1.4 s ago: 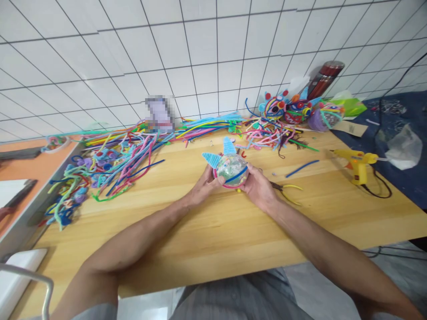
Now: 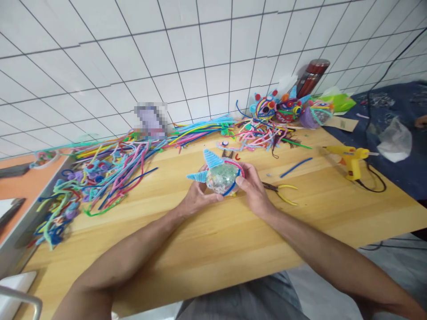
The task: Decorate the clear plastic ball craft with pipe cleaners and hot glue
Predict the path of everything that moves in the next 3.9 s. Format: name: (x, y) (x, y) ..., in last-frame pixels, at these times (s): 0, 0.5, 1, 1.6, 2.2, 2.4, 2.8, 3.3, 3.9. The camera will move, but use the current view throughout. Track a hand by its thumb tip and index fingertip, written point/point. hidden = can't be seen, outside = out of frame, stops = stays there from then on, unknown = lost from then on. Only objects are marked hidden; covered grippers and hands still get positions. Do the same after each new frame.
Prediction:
left hand: (225, 199)/(217, 162) (220, 190)/(214, 159) (224, 194)/(214, 161) (218, 187)/(214, 161) (224, 191)/(216, 162) (225, 192)/(215, 161) (223, 191)/(218, 160) (223, 190)/(218, 162) (213, 188)/(218, 167)
right hand: (236, 176)/(235, 165) (235, 179)/(243, 166) (226, 189)/(233, 165) (226, 185)/(236, 168) (231, 179)/(238, 167) (228, 183)/(237, 169) (241, 173)/(237, 169) (239, 173)/(233, 171) (245, 163)/(243, 169)

